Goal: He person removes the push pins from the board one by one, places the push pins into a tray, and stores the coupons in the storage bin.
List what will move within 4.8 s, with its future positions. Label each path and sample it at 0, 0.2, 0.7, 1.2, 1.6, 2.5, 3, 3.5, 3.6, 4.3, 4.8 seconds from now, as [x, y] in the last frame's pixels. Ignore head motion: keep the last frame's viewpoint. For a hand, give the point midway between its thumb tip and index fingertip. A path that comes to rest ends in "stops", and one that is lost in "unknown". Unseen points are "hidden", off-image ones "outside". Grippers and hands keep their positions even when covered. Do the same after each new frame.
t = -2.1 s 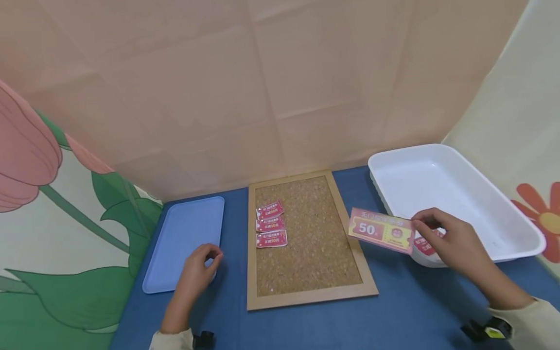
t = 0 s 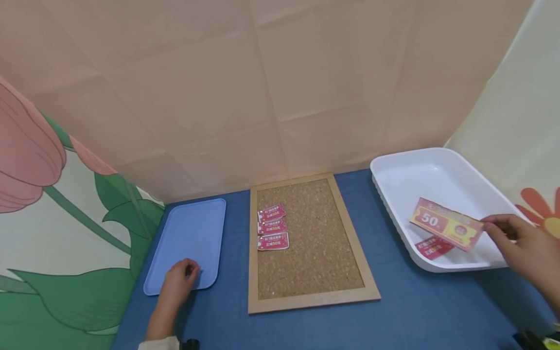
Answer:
large pink and yellow 50 coupon: [446, 224] [445, 224] [441, 231] [430, 241] stops
left hand: [207, 270] [208, 270] [208, 271] [210, 269] [217, 264] [247, 254] [258, 248] [262, 244] [262, 243] [266, 239] [270, 236]
right hand: [495, 224] [493, 225] [484, 227] [478, 227] [460, 224] [396, 235] [378, 238] [364, 241] [360, 241] [330, 239] [316, 237]

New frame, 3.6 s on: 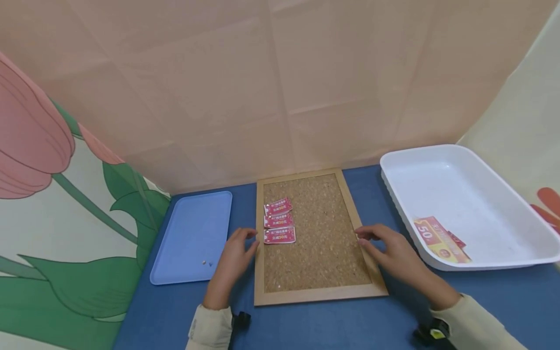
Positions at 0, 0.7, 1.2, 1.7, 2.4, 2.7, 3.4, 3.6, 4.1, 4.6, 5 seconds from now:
left hand: [268, 237] [272, 234] [276, 230] stops
right hand: [369, 237] [338, 235] [324, 232] [318, 225] [302, 220] [303, 223] [303, 226] [303, 229] stops

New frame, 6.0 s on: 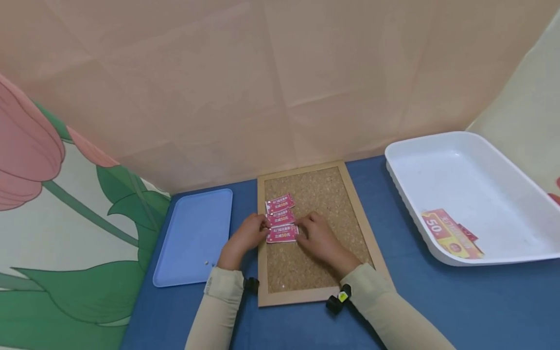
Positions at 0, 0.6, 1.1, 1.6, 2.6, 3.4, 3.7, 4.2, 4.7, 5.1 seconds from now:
small pink coupon: [282, 233] [281, 233] [282, 232] [282, 232] [283, 235] [306, 234] [315, 234] [346, 226] [388, 216] [412, 214]
left hand: [280, 230] [280, 230] [279, 229] [279, 232] [280, 234] [261, 237] [255, 239] [242, 240] [229, 244] [226, 245]
right hand: [305, 230] [307, 234] [307, 233] [307, 233] [307, 233] [333, 231] [343, 231] [375, 223] [418, 216] [444, 214]

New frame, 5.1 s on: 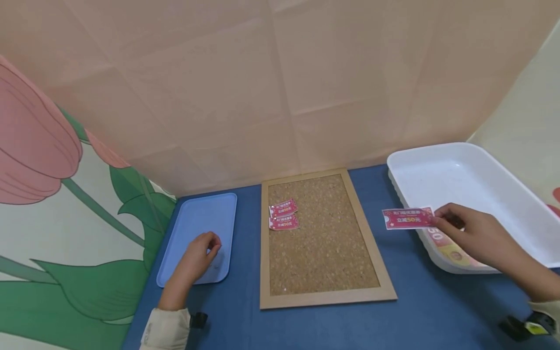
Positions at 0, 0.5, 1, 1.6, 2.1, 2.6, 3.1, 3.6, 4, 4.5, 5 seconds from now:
small pink coupon: [409, 218] [438, 214] [453, 216] [453, 219] [451, 234] stops
left hand: [230, 246] [224, 250] [221, 253] [221, 255] [223, 254] [234, 248] [247, 242] [265, 232] [282, 229] [284, 227] [284, 223]
right hand: [443, 221] [473, 218] [490, 219] [489, 222] [482, 221] [456, 211] [425, 211] [384, 214] [349, 219] [332, 220] [326, 219]

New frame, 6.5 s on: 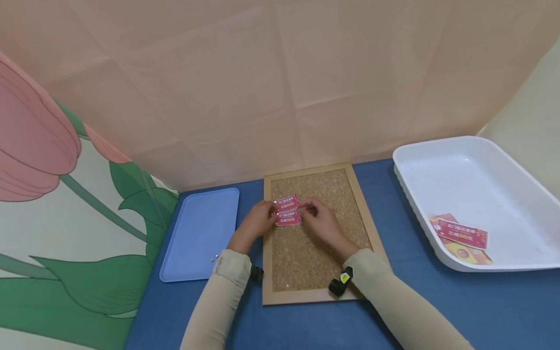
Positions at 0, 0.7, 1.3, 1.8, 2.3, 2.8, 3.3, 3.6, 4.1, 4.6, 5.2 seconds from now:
small pink coupon: [288, 218] [288, 218] [286, 218] [286, 219] [285, 219] [285, 219] [285, 219] [286, 219] [286, 218] [287, 221] [299, 222]
right hand: [311, 208] [311, 211] [307, 215] [308, 216] [309, 217] [309, 217] [309, 217] [309, 217] [309, 217] [310, 217] [325, 217]

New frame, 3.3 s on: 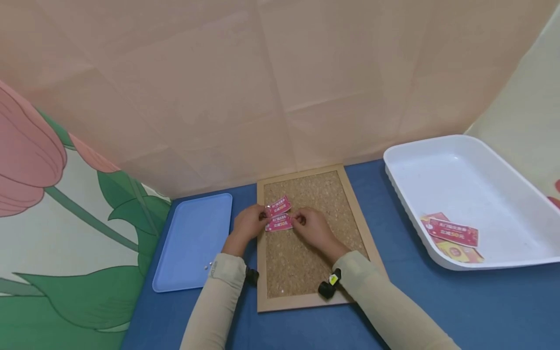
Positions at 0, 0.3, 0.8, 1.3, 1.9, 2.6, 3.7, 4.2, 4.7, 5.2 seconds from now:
small pink coupon: [278, 223] [279, 223] [279, 222] [280, 225] [292, 225] [312, 219] [338, 215] [368, 214] [390, 211] [413, 208]
small metal push pin: [267, 219] [267, 220] [268, 219] [268, 220] [268, 221] [267, 223] [230, 230] [219, 236] [218, 238] [213, 242]
left hand: [280, 220] [280, 221] [280, 221] [279, 220] [278, 222] [276, 226] [240, 232] [228, 236] [226, 240] [221, 244]
right hand: [302, 220] [302, 221] [302, 220] [303, 220] [318, 220] [340, 214] [367, 213] [399, 214] [423, 213] [447, 211]

